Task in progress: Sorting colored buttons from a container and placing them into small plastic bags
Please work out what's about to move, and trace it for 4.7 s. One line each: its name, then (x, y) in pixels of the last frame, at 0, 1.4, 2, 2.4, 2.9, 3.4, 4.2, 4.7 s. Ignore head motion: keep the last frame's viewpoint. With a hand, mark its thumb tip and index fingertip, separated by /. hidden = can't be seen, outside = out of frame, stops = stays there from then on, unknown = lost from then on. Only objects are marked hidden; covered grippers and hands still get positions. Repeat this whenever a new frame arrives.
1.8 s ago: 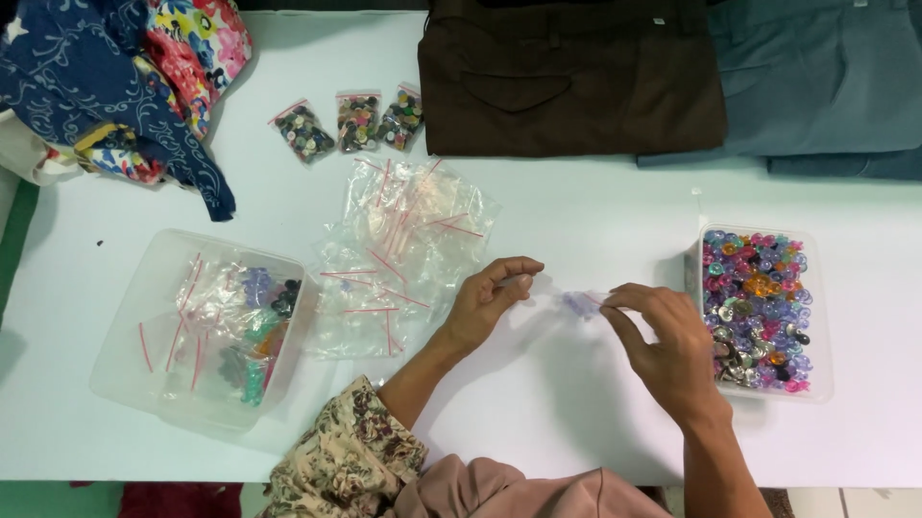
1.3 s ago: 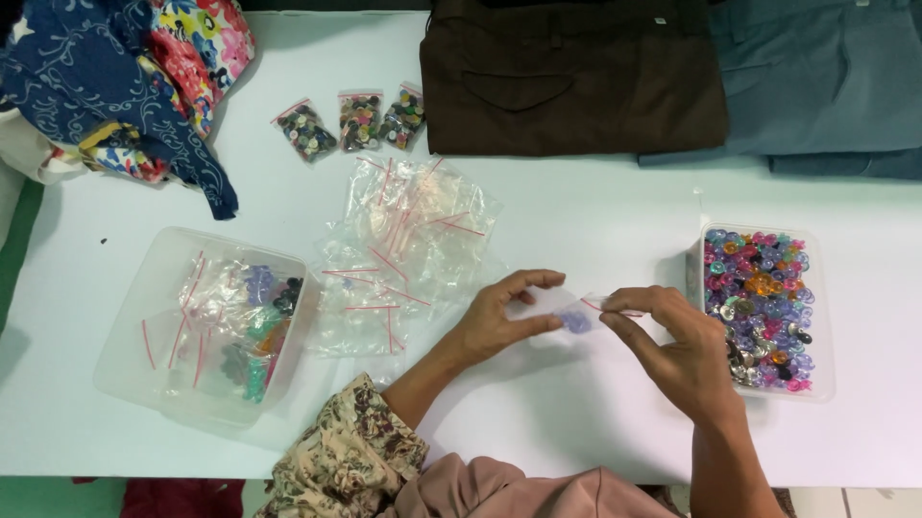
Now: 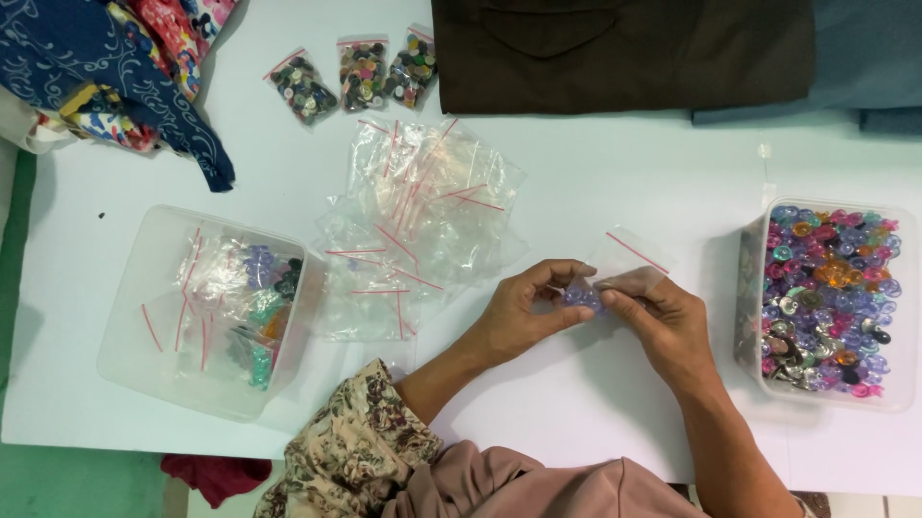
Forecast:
small zip bag of purple buttons: (611, 276) (593, 273) (594, 272) (590, 271) (591, 278) (599, 290) (595, 280) (597, 280)
left hand: (592, 317)/(591, 270) (582, 296)/(579, 293) (583, 299)/(580, 297) (586, 299)/(586, 294) (586, 300)/(586, 283) (592, 313)/(595, 278) (585, 299)/(583, 265) (584, 300)/(582, 267)

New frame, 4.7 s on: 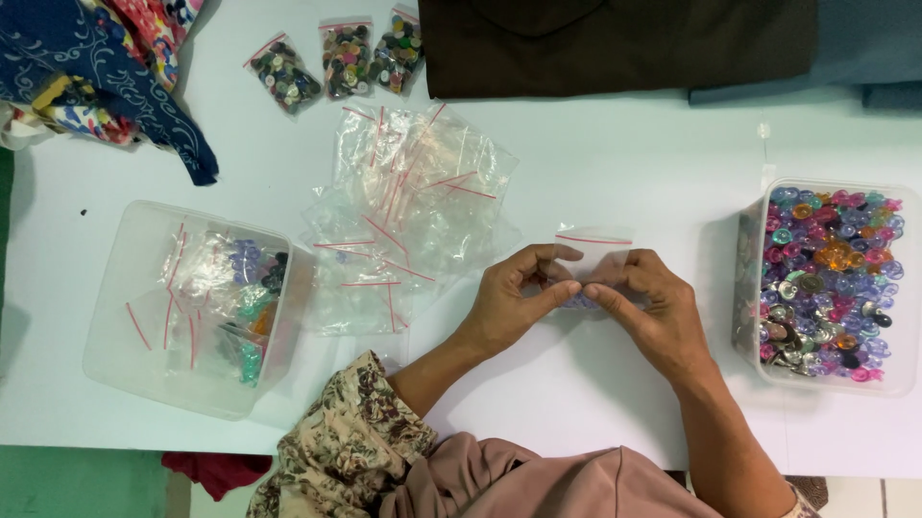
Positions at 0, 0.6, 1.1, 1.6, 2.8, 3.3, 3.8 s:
small zip bag of purple buttons: (591, 269) (591, 268) (584, 276) (589, 279) (595, 283) (581, 291) (586, 291)
left hand: (578, 290)/(576, 255) (577, 282)/(580, 270) (574, 278)/(576, 267) (581, 286)/(584, 278) (584, 294)/(580, 288) (581, 287)/(577, 281) (575, 286)/(572, 280)
right hand: (586, 290)/(589, 288) (595, 291)/(597, 297) (589, 300)/(589, 299) (607, 286)/(609, 286) (590, 288)/(594, 279) (597, 288)/(601, 284) (608, 285)/(611, 284)

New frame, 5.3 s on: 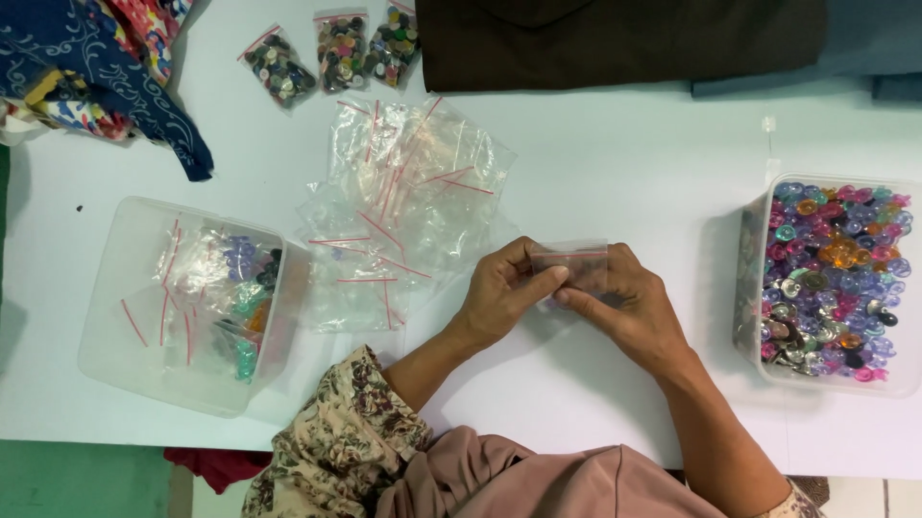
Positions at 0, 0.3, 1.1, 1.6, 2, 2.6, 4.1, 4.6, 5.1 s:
small zip bag of purple buttons: (572, 273) (565, 271) (574, 270) (586, 285) (583, 296) (584, 297) stops
left hand: (564, 274)/(556, 272) (559, 266)/(552, 266) (570, 278)/(559, 275) (579, 294)/(566, 291) (578, 295)/(577, 287) stops
right hand: (555, 297)/(558, 295) (560, 300)/(558, 292) (602, 278)/(598, 272) (606, 279)/(602, 267) (592, 292)/(589, 283) (595, 291)/(592, 283) (618, 282)/(615, 276) (604, 291)/(603, 284) (580, 304)/(580, 292)

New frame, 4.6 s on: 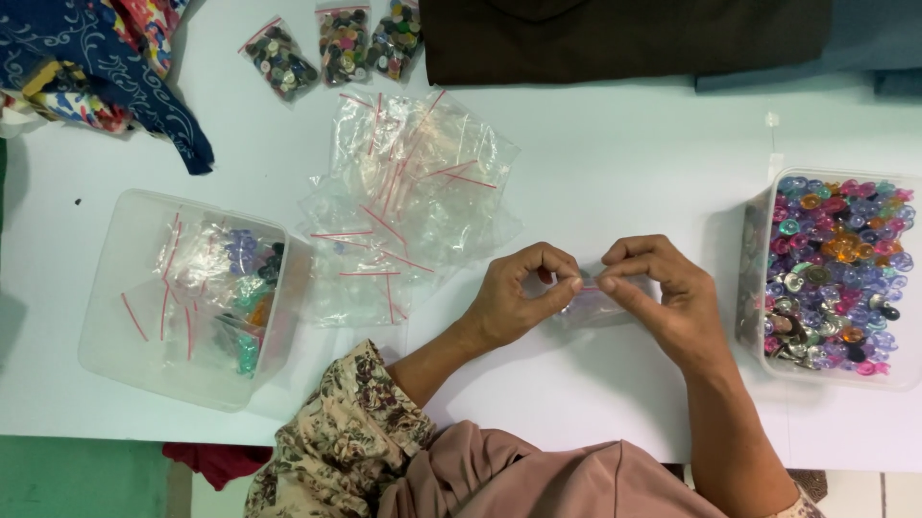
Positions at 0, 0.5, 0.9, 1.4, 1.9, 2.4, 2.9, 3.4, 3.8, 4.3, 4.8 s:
small zip bag of purple buttons: (591, 299) (588, 296) (589, 286) (579, 278) (579, 283) (573, 277) (572, 282) (570, 288) (576, 299) (576, 305) (562, 296)
left hand: (577, 283)/(575, 281) (578, 282)/(575, 280) (583, 290)/(577, 269) (574, 274)/(566, 272) (571, 276)/(563, 273) (568, 266)/(561, 262) (574, 267)/(565, 263) (572, 274)/(565, 268) (585, 288)/(580, 279) (579, 277)/(574, 275) (564, 265)/(564, 266)
right hand: (604, 285)/(603, 279) (580, 299)/(580, 286) (608, 283)/(610, 275) (567, 311)/(571, 301) (548, 322)/(553, 313) (559, 308)/(558, 299) (568, 298)/(582, 317) (576, 288)/(590, 304) (596, 280)/(594, 272) (609, 274)/(603, 274) (568, 300)/(569, 288)

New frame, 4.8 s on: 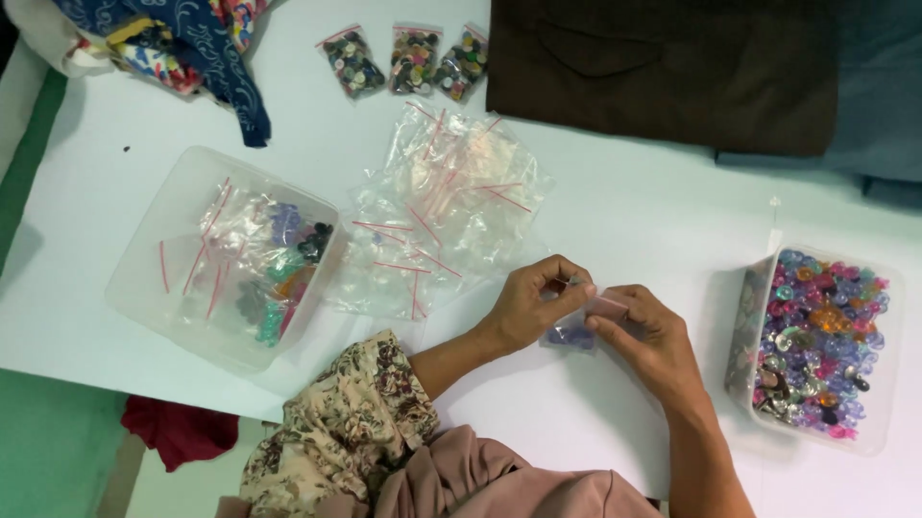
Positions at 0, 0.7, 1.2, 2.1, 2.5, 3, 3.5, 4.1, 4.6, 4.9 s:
small zip bag of purple buttons: (581, 319) (537, 300) (264, 292) (203, 313) (221, 307) stops
left hand: (589, 290)/(588, 291) (515, 272)/(518, 275) (206, 274)/(199, 275) (167, 301)/(146, 292) (165, 292)/(151, 289) (545, 338)/(544, 319) (762, 399)/(797, 358) (770, 330)/(803, 300) (809, 317)/(845, 292) (797, 312)/(822, 301)
right hand: (586, 323)/(588, 313) (559, 319)/(550, 311) (309, 302)/(307, 286) (225, 318)/(214, 303) (241, 303)/(236, 297) (582, 351)/(576, 332) (849, 452)/(862, 417) (868, 370)/(867, 319) (916, 366)/(890, 309) (884, 362)/(847, 303)

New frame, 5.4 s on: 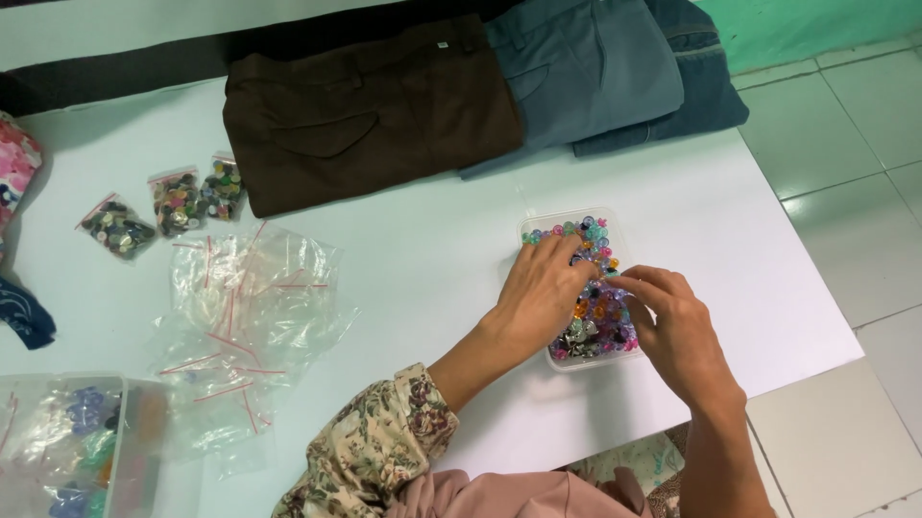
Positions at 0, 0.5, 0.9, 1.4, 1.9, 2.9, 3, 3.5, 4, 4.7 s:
orange translucent button: hidden hidden hidden hidden (455, 315) (436, 316) stops
orange translucent button: hidden hidden hidden (575, 314) (466, 315) (443, 315) stops
left hand: (564, 279)/(588, 275) (574, 304)/(575, 299) (571, 308)/(573, 297) (556, 312)/(554, 300) (453, 323)/(447, 310) (436, 326)/(429, 311) (436, 326)/(429, 311) (485, 316)/(487, 302) (565, 308)/(563, 307) (567, 309)/(562, 302)
right hand: (630, 303)/(611, 281) (601, 319)/(596, 303) (596, 323)/(593, 308) (574, 318)/(574, 305) (470, 319)/(464, 312) (450, 322)/(442, 311) (450, 322)/(442, 308) (503, 353)/(493, 341) (590, 316)/(587, 302) (586, 313)/(584, 301)

